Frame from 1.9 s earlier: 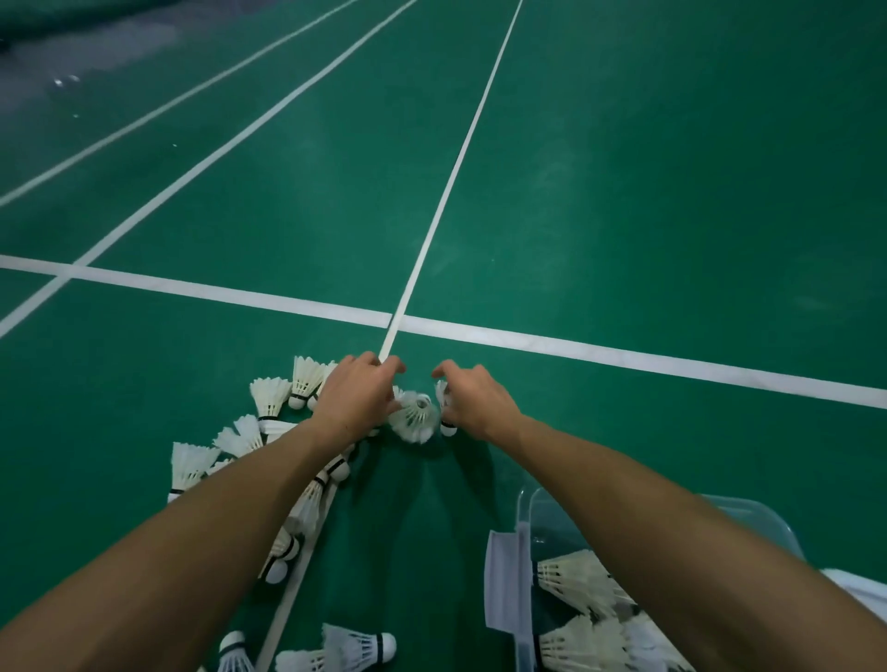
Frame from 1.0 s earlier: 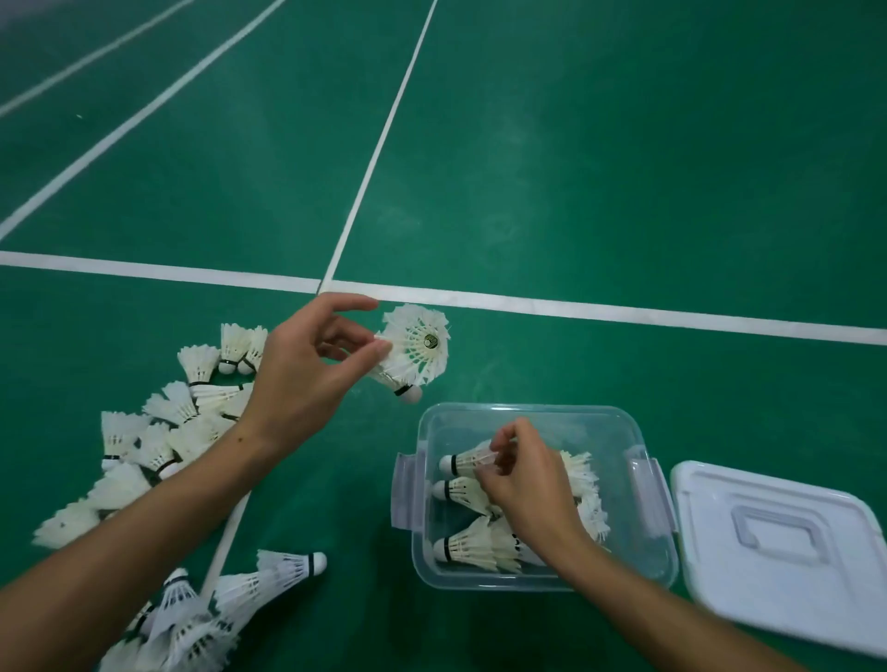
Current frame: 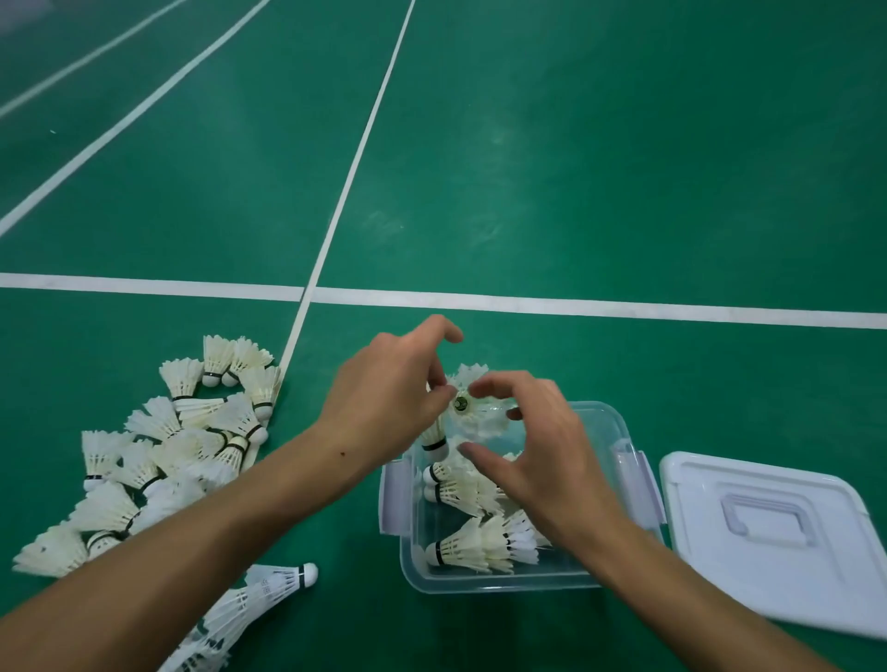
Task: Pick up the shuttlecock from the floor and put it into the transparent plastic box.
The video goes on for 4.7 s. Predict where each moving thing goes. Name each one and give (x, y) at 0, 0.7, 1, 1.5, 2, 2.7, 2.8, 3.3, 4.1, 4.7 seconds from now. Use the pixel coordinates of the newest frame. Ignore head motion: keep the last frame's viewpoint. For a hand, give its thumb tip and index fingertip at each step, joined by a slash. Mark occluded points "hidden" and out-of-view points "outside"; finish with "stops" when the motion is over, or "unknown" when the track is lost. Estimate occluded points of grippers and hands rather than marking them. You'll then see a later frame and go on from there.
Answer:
white feather shuttlecock: (474, 399) (505, 433) (481, 451) hidden hidden hidden hidden hidden hidden hidden
white feather shuttlecock: (434, 436) (416, 417) (412, 424) (453, 437) (495, 443) (483, 452) (480, 452) hidden hidden hidden
left hand: (454, 380)/(462, 333) (431, 390)/(424, 355) (427, 398)/(421, 365) (469, 426)/(467, 389) (515, 432)/(521, 392) (462, 455)/(468, 433) (452, 455)/(460, 440) (474, 457)/(469, 416) (198, 432)/(173, 395) (230, 423)/(220, 388)
right hand: (459, 449)/(474, 391) (519, 461)/(524, 437) (501, 475)/(499, 454) (482, 480)/(489, 446) (503, 452)/(513, 406) (482, 466)/(501, 437) (480, 466)/(498, 435) (482, 479)/(501, 424) (231, 410)/(243, 379) (277, 377)/(248, 352)

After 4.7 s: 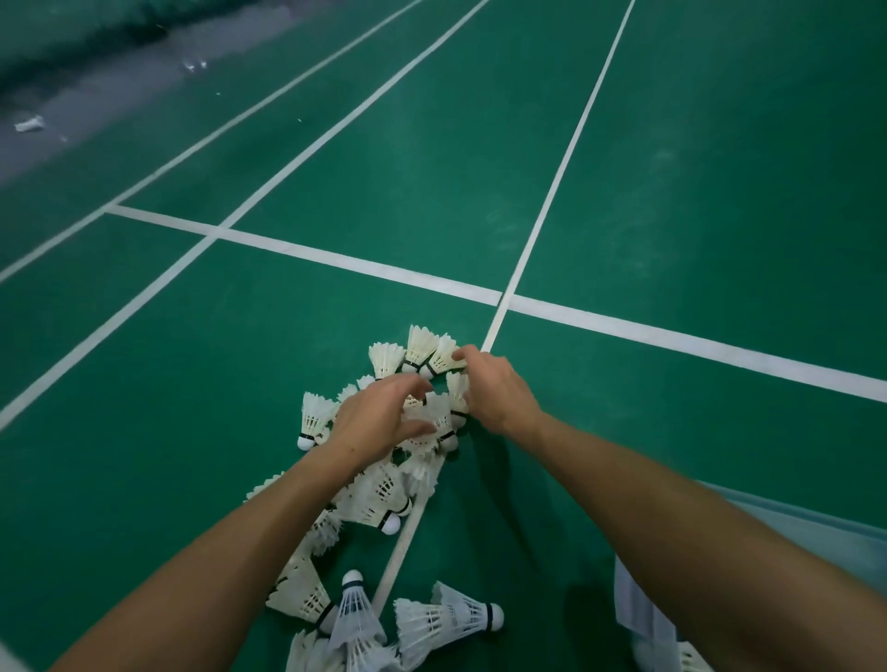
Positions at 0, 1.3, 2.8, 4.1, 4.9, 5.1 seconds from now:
white feather shuttlecock: (459, 398) (834, 587) outside hidden hidden hidden
white feather shuttlecock: (439, 420) (753, 560) (815, 598) (822, 602) outside outside
left hand: (440, 427)/(434, 387) (773, 584)/(773, 531) (830, 581)/(829, 551) (841, 559)/(834, 561) outside outside
right hand: (483, 388)/(459, 354) (871, 625)/outside outside outside outside outside

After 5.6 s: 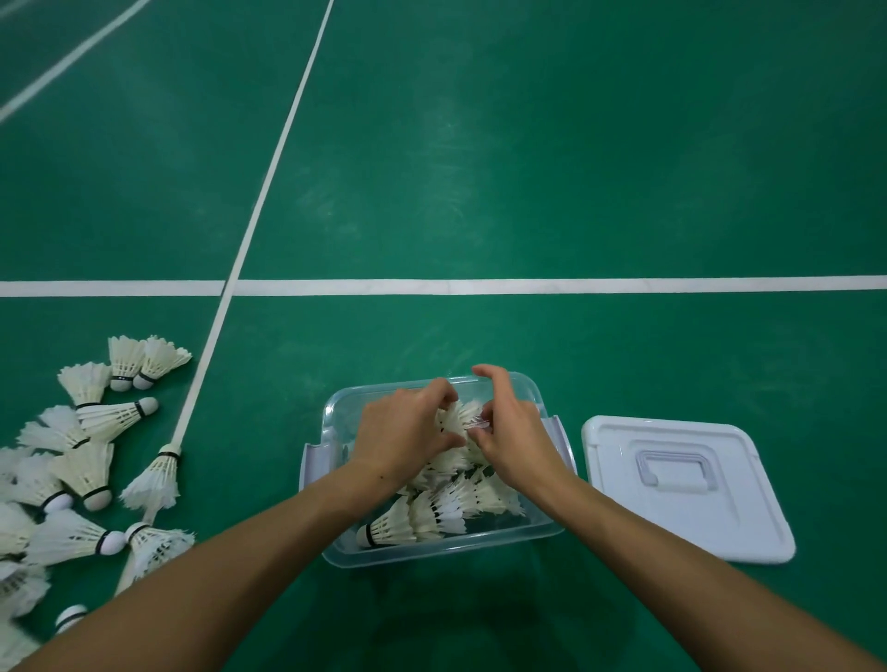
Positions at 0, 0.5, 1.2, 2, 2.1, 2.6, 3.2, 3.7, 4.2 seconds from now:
white feather shuttlecock: (154, 481) (154, 481) (154, 481) (171, 456) (170, 455) (273, 382) (387, 485) (383, 491) (376, 491)
white feather shuttlecock: (114, 418) (114, 418) (114, 418) (112, 419) (115, 417) (145, 359) (277, 359) (294, 384) (339, 425)
white feather shuttlecock: (85, 474) (85, 474) (85, 474) (94, 483) (95, 484) (127, 427) (242, 432) (253, 455) (274, 465)
left hand: (469, 434)/(452, 390) (456, 427)/(441, 375) (79, 456)/(41, 410) (111, 446)/(89, 400) (116, 442)/(96, 402) (138, 389)/(125, 347) (259, 391)/(258, 342) (278, 414)/(280, 364) (318, 428)/(326, 401)
right hand: (477, 431)/(478, 367) (482, 413)/(501, 350) (163, 436)/(171, 381) (188, 435)/(165, 407) (174, 440)/(165, 402) (297, 365)/(290, 336) (415, 484)/(432, 480) (398, 484)/(415, 494) (408, 479)/(430, 457)

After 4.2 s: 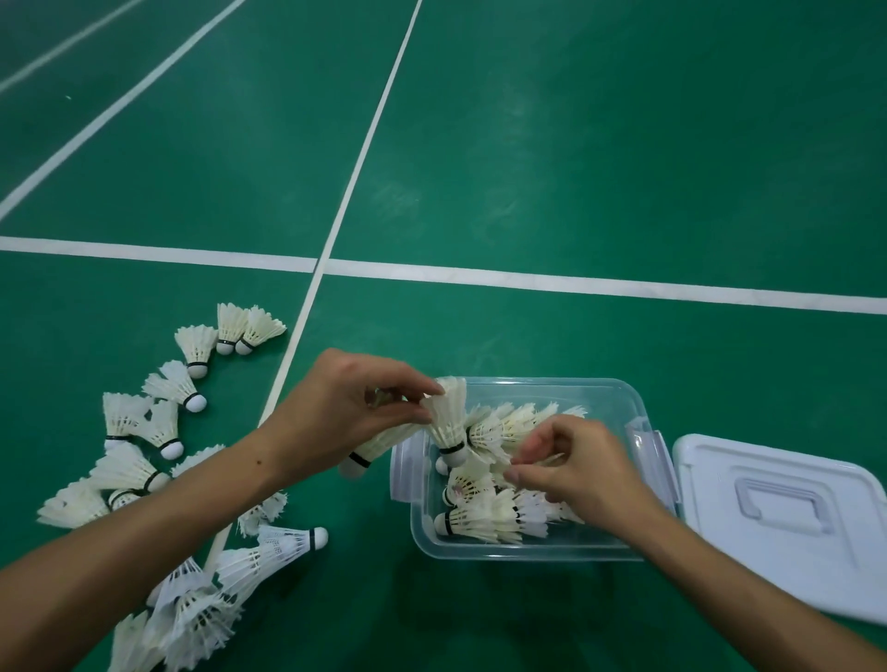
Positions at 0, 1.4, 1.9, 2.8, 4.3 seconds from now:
white feather shuttlecock: (448, 416) (480, 476) hidden hidden hidden
white feather shuttlecock: (377, 446) (428, 452) (470, 468) (506, 481) hidden
left hand: (428, 417)/(436, 390) (474, 428)/(474, 398) (522, 449)/(534, 388) (480, 508)/(492, 450) (132, 438)/(106, 388)
right hand: (503, 478)/(526, 458) (478, 502)/(486, 486) (510, 473)/(517, 430) (522, 499)/(534, 498) (181, 428)/(198, 388)

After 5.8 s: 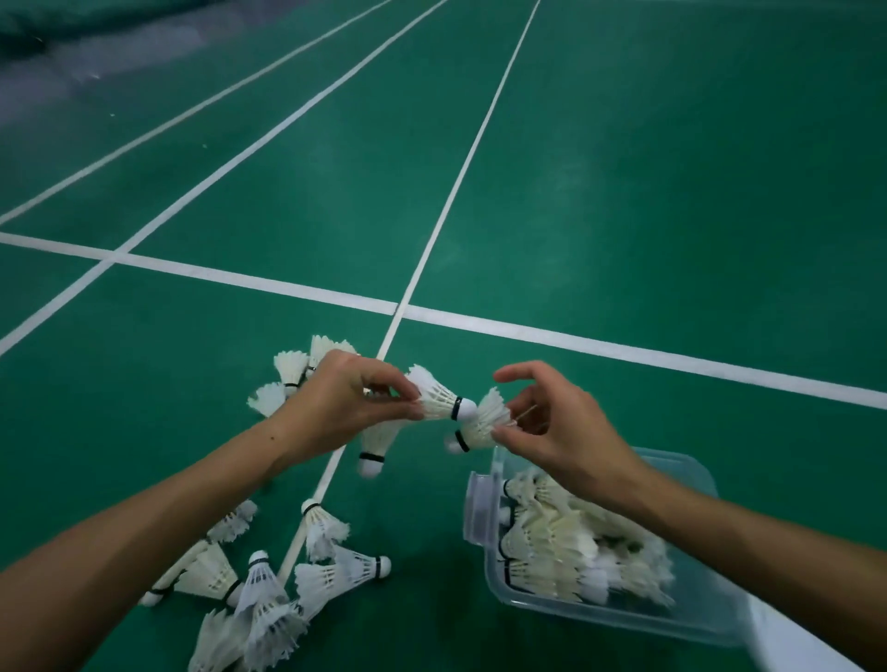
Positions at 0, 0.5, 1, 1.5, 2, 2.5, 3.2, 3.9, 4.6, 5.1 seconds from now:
white feather shuttlecock: (481, 423) (641, 509) (578, 533) hidden hidden hidden hidden hidden hidden hidden
white feather shuttlecock: (439, 396) (557, 455) (565, 480) (581, 504) (606, 517) (653, 531) (603, 534) hidden hidden hidden
white feather shuttlecock: (377, 443) (488, 501) (488, 517) (496, 516) (537, 502) (550, 505) (563, 503) (665, 506) (641, 541) hidden
left hand: (419, 413)/(418, 403) (541, 469)/(536, 457) (549, 491)/(545, 480) (571, 497)/(572, 495) (600, 502)/(623, 486) (592, 492)/(598, 459) (591, 498)/(599, 470) (675, 507)/(683, 471) (613, 558)/(614, 508) (615, 558)/(608, 502)
right hand: (494, 432)/(498, 381) (661, 527)/(670, 480) (594, 556)/(604, 516) (627, 550)/(633, 489) (622, 521)/(614, 468) (669, 548)/(678, 506) (610, 552)/(615, 497) (661, 529)/(672, 499) (645, 561)/(662, 504) (638, 560)/(654, 475)

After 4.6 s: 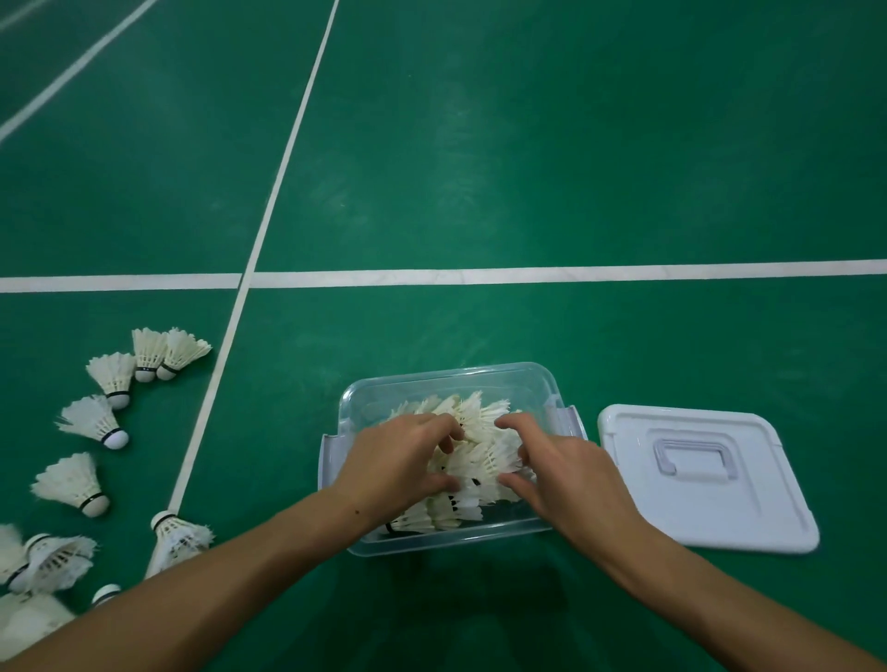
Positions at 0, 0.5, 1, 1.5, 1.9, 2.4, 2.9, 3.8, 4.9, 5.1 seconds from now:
white feather shuttlecock: (179, 539) (179, 539) (179, 539) (179, 539) (179, 539) (171, 539) (192, 478) (400, 483) hidden hidden
white feather shuttlecock: (57, 560) (57, 560) (57, 560) (57, 560) (57, 560) (43, 553) (41, 494) (328, 426) (424, 449) (415, 497)
white feather shuttlecock: (10, 554) (10, 554) (10, 554) (10, 554) (10, 554) (15, 548) (22, 542) (290, 463) (367, 441) (331, 435)
left hand: (466, 480)/(464, 433) (467, 480)/(456, 429) (343, 410)/(314, 337) (43, 466)/outside (9, 539)/outside (43, 565)/(33, 500) (6, 507)/(7, 493) (298, 418)/(298, 409) (395, 405)/(386, 374) (358, 399)/(348, 375)
right hand: (495, 474)/(500, 417) (488, 476)/(494, 391) (427, 413)/(431, 333) (111, 450)/(112, 374) (46, 526)/(45, 454) (175, 538)/(126, 503) (190, 458)/(178, 432) (405, 502)/(425, 490) (438, 481)/(434, 451) (431, 522)/(427, 505)

